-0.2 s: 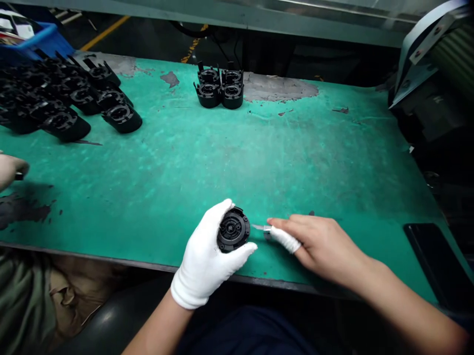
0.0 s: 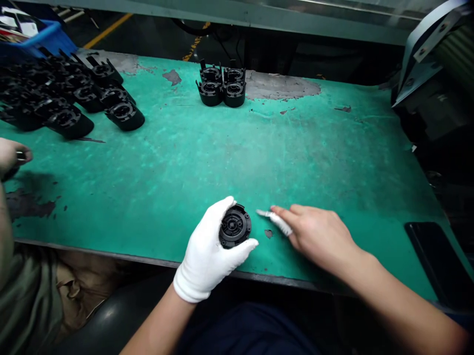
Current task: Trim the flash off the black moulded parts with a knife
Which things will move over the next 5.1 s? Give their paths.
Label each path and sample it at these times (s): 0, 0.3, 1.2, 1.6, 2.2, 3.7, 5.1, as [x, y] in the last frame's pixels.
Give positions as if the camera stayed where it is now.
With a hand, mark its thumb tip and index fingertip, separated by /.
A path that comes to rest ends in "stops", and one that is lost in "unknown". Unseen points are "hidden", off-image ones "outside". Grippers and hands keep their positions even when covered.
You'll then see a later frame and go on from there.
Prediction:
slim trimming knife: [270, 215] [287, 229] [277, 286] [273, 283] [292, 298] [266, 287] [266, 282]
black round moulded part: [234, 227] [231, 225] [262, 287] [263, 283] [266, 286] [251, 286] [248, 290]
left hand: [252, 242]/[231, 203] [250, 236]/[228, 197] [243, 282]/[259, 266] [241, 283]/[264, 268] [245, 281]/[265, 270] [258, 289]/[258, 278] [254, 293]/[270, 295]
right hand: [291, 226]/[272, 211] [276, 244]/[267, 215] [290, 298]/[275, 315] [283, 290]/[270, 308] [282, 309]/[272, 280] [276, 292]/[272, 317] [273, 287]/[261, 302]

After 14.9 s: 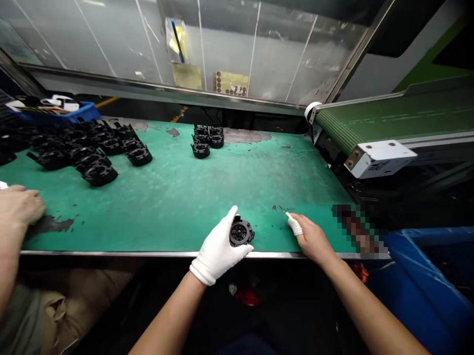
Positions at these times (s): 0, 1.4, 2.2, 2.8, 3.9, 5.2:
slim trimming knife: [287, 214] [258, 229] [273, 215] [230, 230] [239, 235] [237, 235]
black round moulded part: [240, 232] [235, 230] [214, 224] [208, 228] [225, 233] [225, 232]
left hand: [248, 246]/[235, 208] [241, 236]/[233, 206] [211, 221]/[211, 198] [219, 237]/[205, 209] [242, 244]/[223, 215] [243, 244]/[222, 211]
right hand: [294, 224]/[287, 216] [269, 233]/[258, 228] [288, 221]/[276, 215] [250, 228]/[236, 219] [259, 239]/[246, 231] [250, 238]/[239, 234]

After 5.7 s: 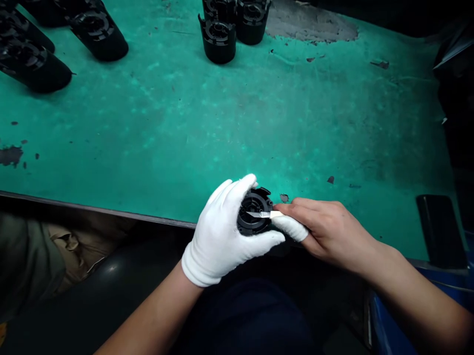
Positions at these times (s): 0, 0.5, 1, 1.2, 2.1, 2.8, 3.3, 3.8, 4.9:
slim trimming knife: [269, 214] [272, 214] [276, 200] [276, 213] [273, 212] [289, 211] [288, 209] [276, 198] [276, 222]
left hand: [280, 234]/[257, 180] [284, 236]/[255, 180] [284, 238]/[254, 180] [284, 240]/[253, 180] [283, 239]/[256, 183] [282, 241]/[260, 195] [278, 229]/[255, 183] [278, 229]/[255, 185] [274, 225]/[255, 182]
right hand: [290, 226]/[273, 213] [296, 224]/[279, 213] [295, 214]/[279, 206] [294, 229]/[284, 228] [302, 231]/[292, 229] [308, 228]/[300, 228] [312, 227]/[289, 210] [307, 202]/[280, 193] [304, 242]/[279, 223]

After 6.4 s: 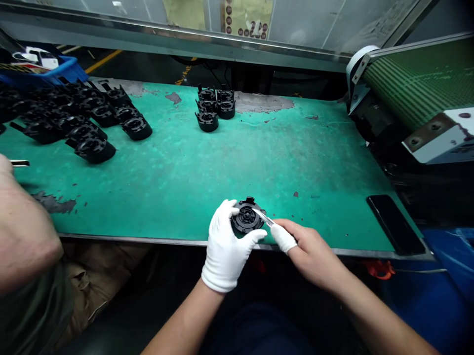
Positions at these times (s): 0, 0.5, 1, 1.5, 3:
slim trimming knife: [267, 220] [266, 221] [266, 229] [268, 232] [268, 234]
left hand: [261, 232]/[239, 208] [261, 251]/[229, 206] [260, 241]/[243, 205] [266, 239]/[240, 208] [271, 239]/[244, 212]
right hand: [276, 236]/[262, 227] [284, 233]/[266, 219] [285, 240]/[268, 229] [286, 248]/[270, 232] [284, 244]/[274, 237]

